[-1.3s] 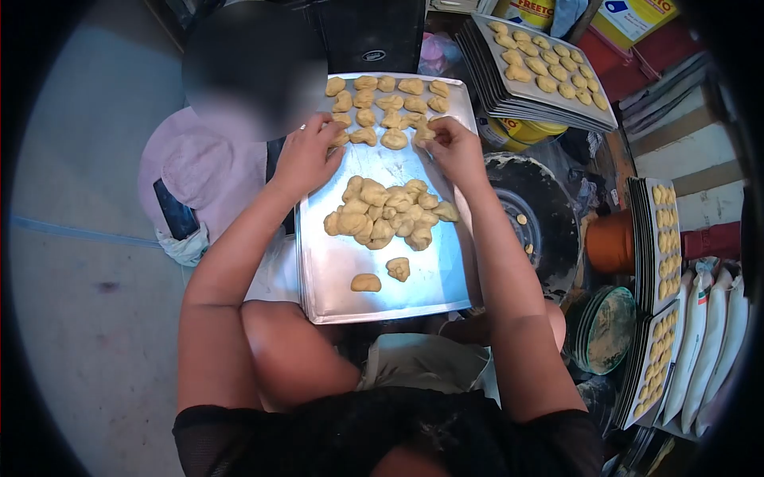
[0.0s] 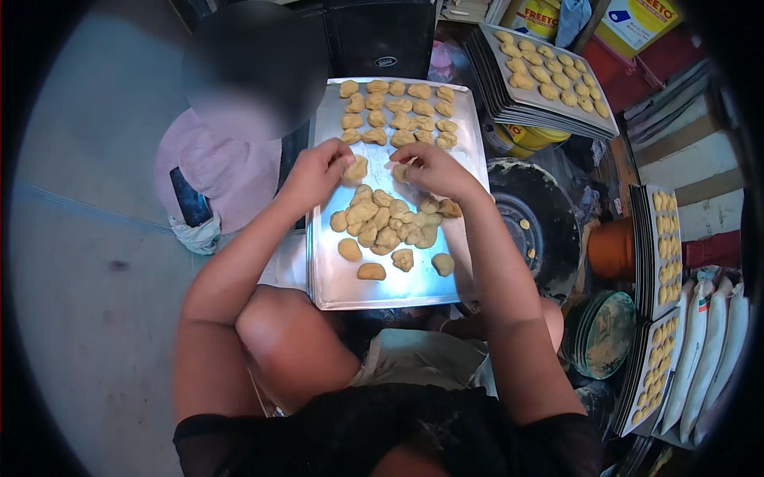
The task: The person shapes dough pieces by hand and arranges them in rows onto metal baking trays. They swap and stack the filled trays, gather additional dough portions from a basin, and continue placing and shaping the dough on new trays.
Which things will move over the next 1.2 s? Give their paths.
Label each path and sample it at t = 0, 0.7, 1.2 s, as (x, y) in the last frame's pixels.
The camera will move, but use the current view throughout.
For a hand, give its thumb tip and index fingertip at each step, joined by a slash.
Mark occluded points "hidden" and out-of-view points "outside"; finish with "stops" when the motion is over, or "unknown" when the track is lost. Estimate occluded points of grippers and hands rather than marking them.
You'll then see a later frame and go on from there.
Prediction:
dough piece: (355, 169) (379, 155) (405, 157)
dough piece: (402, 173) (401, 157) (430, 154)
left hand: (353, 164)/(348, 162) (367, 166)/(376, 154) (392, 167)/(395, 158)
right hand: (401, 175)/(394, 168) (396, 166)/(402, 155) (423, 163)/(427, 156)

